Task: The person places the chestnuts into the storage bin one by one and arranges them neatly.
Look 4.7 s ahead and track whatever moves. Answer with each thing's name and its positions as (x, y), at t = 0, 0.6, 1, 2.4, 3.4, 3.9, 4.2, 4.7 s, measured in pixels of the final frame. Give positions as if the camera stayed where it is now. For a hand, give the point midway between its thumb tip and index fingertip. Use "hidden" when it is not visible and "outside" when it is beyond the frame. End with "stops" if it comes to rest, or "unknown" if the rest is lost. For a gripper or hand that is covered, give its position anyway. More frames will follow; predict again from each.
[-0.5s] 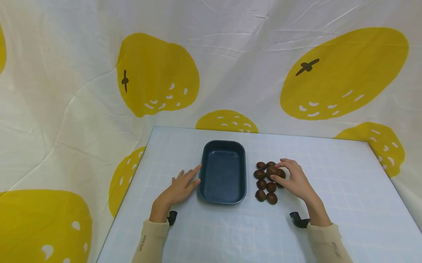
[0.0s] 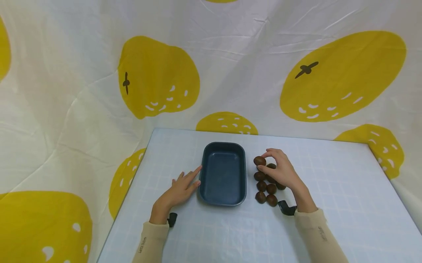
brown chestnut: (259, 161) (236, 148) (222, 146) (214, 155) stops
right hand: (261, 164) (237, 149) (221, 147) (215, 154) (220, 145) (230, 145) (235, 148) (251, 152)

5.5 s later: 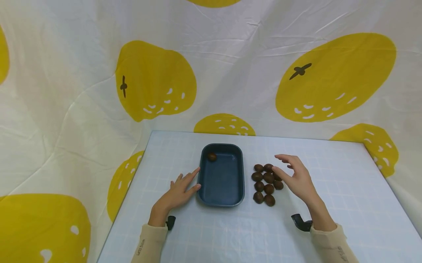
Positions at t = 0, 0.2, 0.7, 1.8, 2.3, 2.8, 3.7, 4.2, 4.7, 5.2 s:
brown chestnut: (278, 185) (278, 185) (278, 185) (278, 186) (278, 185) (279, 186) (271, 176) (255, 166) (240, 157) (222, 148)
right hand: (276, 164) (281, 169) (283, 179) (280, 189) (280, 189) (281, 189) (273, 179) (255, 169) (240, 161) (222, 151)

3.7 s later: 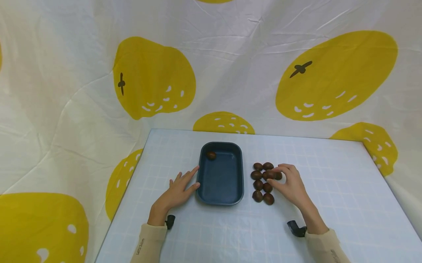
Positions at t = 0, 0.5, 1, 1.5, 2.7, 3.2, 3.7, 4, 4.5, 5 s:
brown chestnut: (270, 175) (255, 165) (239, 156) (222, 147) (209, 160) stops
right hand: (272, 178) (255, 168) (239, 160) (221, 150) (207, 163) (206, 164) (209, 159) (209, 156) (220, 148) (241, 148)

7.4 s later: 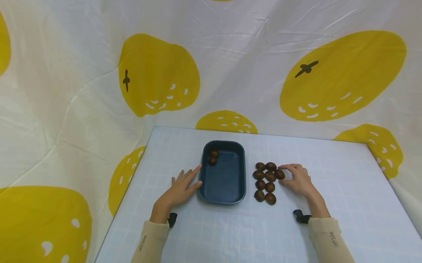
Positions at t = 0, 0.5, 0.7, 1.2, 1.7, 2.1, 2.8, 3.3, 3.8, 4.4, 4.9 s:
brown chestnut: (280, 174) (280, 174) (280, 174) (282, 174) (281, 172) (275, 169) (262, 161) (242, 154) (225, 153) (214, 157) (211, 162)
right hand: (281, 176) (281, 176) (281, 177) (283, 176) (281, 174) (275, 170) (262, 163) (241, 157) (222, 156) (211, 160) (209, 166)

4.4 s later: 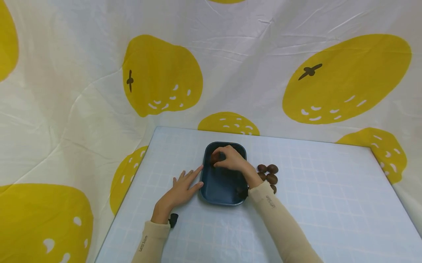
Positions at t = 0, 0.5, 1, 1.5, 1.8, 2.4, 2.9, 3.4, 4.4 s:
brown chestnut: (216, 158) (212, 163) (212, 167) stops
right hand: (212, 161) (211, 167) (210, 170) (210, 170) (210, 165) (222, 158) (245, 162) (268, 176) (277, 201)

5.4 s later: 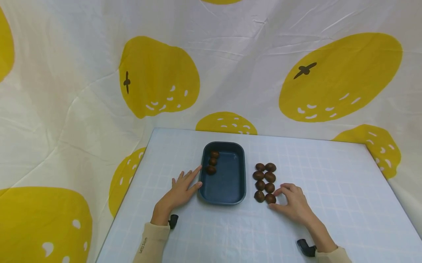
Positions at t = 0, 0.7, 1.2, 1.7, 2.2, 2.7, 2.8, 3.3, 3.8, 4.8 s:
brown chestnut: (270, 199) (271, 198) (273, 197) (269, 188) (258, 174) (242, 162) (238, 160) (216, 156) (209, 162) (210, 173)
right hand: (273, 203) (275, 202) (276, 201) (272, 192) (260, 179) (243, 166) (238, 163) (218, 159) (209, 165) (208, 177)

